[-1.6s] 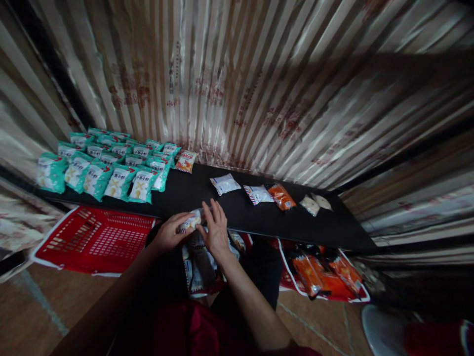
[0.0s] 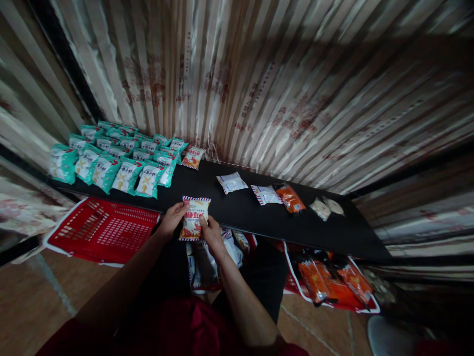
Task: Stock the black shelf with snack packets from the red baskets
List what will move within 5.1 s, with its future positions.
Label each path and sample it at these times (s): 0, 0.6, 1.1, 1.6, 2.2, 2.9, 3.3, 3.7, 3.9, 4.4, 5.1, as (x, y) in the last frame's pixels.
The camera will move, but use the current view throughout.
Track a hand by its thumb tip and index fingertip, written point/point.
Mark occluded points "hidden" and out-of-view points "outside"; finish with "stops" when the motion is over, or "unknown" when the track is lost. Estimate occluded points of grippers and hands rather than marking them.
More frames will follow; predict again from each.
white and orange snack packet with striped edges: (194, 219) (192, 215) (191, 211) (191, 205) (191, 195) (192, 184) (192, 177) (188, 172) (188, 171) (190, 167) (190, 160)
left hand: (191, 205)/(192, 207) (190, 212)/(192, 215) (188, 211)/(188, 212) (187, 204)/(187, 207) (186, 201)/(184, 197) (183, 190)/(184, 185) (182, 184)/(183, 179) (180, 181)/(181, 175) (180, 180)/(181, 174) (185, 185)/(182, 174) (187, 183)/(186, 169)
right hand: (200, 217)/(198, 219) (199, 213)/(197, 215) (198, 211)/(194, 215) (192, 214)/(193, 215) (192, 204)/(193, 205) (194, 192)/(194, 197) (194, 185)/(193, 188) (191, 181)/(190, 183) (191, 179)/(191, 181) (193, 176)/(193, 178) (193, 170)/(193, 172)

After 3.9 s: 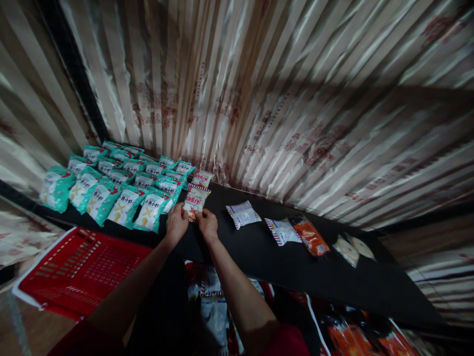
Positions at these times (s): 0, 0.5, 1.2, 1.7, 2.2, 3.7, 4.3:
white and orange snack packet with striped edges: (195, 202) (197, 198) (197, 189) (197, 187) (196, 187) (195, 194) (195, 194)
white and orange snack packet with striped edges: (243, 215) (243, 215) (243, 215) (243, 215) (243, 215) (243, 215) (236, 233)
left hand: (185, 211)/(185, 204) (190, 218)/(187, 204) (192, 214)/(192, 199) (191, 212)/(192, 198) (192, 212)/(192, 199) (220, 237)/(226, 232) (224, 236)/(223, 236)
right hand: (197, 211)/(196, 212) (200, 208)/(199, 208) (199, 199)/(199, 200) (197, 199)/(199, 199) (197, 199)/(200, 198) (242, 231)/(238, 227) (237, 259)/(232, 255)

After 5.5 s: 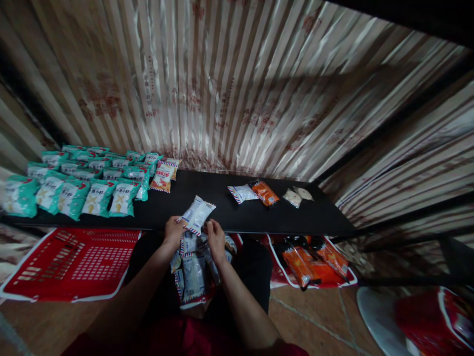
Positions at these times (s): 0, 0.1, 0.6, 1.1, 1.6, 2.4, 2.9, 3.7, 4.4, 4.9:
white and orange snack packet with striped edges: (197, 215) (197, 215) (197, 221) (195, 223) (195, 222) (194, 228) (193, 229) (190, 233) (183, 231) (178, 229)
left hand: (184, 220)/(183, 219) (185, 221)/(183, 220) (184, 227)/(182, 226) (178, 230)/(179, 223) (200, 250)/(200, 234) (188, 250)/(198, 240) (187, 251)/(196, 240) (180, 237)/(189, 229) (179, 226)/(185, 221) (173, 220)/(174, 213)
right hand: (210, 222)/(208, 220) (208, 219)/(204, 222) (201, 219)/(199, 224) (199, 222)/(198, 226) (199, 222)/(197, 226) (202, 221)/(199, 224) (202, 221)/(198, 224) (198, 227)/(198, 215) (184, 235)/(187, 226) (185, 227)/(185, 228)

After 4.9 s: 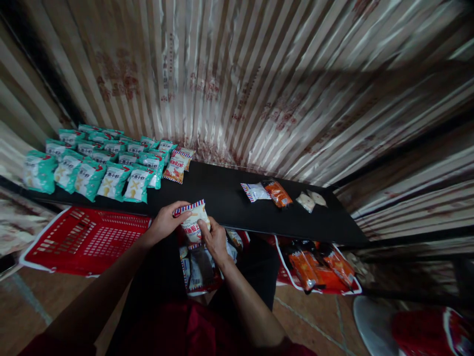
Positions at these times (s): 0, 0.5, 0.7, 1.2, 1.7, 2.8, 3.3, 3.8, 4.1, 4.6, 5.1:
white and orange snack packet with striped edges: (193, 222) (192, 220) (191, 221) (183, 219) (183, 218) (184, 201) (185, 191) (180, 181) (178, 176) (176, 172) (174, 171)
left hand: (190, 213)/(190, 206) (189, 215)/(189, 211) (189, 216)/(189, 214) (182, 211)/(181, 212) (182, 210)/(181, 210) unknown
right hand: (201, 221)/(199, 221) (201, 215)/(197, 222) (200, 214)/(195, 222) (196, 215)/(189, 220) (192, 219)/(188, 219) (187, 210)/(188, 210) (186, 202)/(188, 202) (182, 191)/(184, 191) (180, 188)/(183, 187) (177, 184)/(180, 183) (177, 183)/(181, 179)

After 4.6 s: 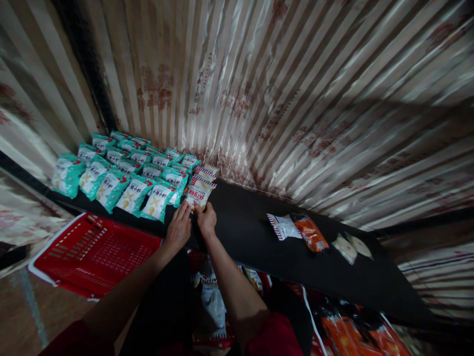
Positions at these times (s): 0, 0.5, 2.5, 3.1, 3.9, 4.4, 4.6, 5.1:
left hand: (189, 219)/(192, 207) (189, 219)/(192, 207) (192, 212)/(196, 199) (193, 211)/(196, 198) (195, 229)/(202, 218) (203, 278)/(207, 267) (206, 275)/(206, 267) (210, 275)/(206, 278)
right hand: (198, 206)/(200, 205) (197, 205)/(202, 200) (218, 179)/(208, 178) (220, 177)/(210, 175) (222, 229)/(217, 221) (222, 280)/(217, 270) (218, 285)/(214, 271) (219, 287)/(214, 276)

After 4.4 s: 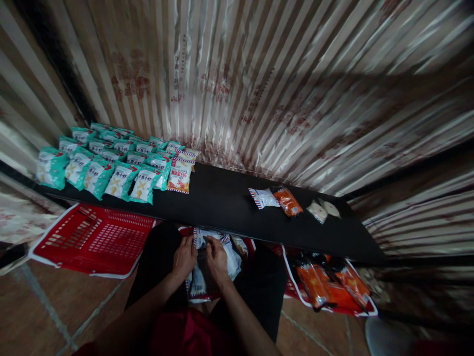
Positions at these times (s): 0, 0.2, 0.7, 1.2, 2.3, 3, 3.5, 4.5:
white and orange snack packet with striped edges: (207, 238) (208, 239) (207, 239) (196, 243) (180, 250) (180, 245) (180, 249) (178, 252)
left hand: (194, 245)/(197, 237) (196, 244)/(197, 238) (200, 243)/(197, 246) (194, 247)/(192, 248) (171, 259)/(170, 254) (163, 254)/(162, 241) (170, 268)/(178, 254) (170, 257)/(175, 244)
right hand: (209, 244)/(205, 238) (207, 249)/(203, 240) (208, 251)/(203, 244) (212, 249)/(207, 243) (194, 249)/(193, 244) (190, 242)/(191, 239) (187, 243)/(187, 241) (186, 236)/(183, 251)

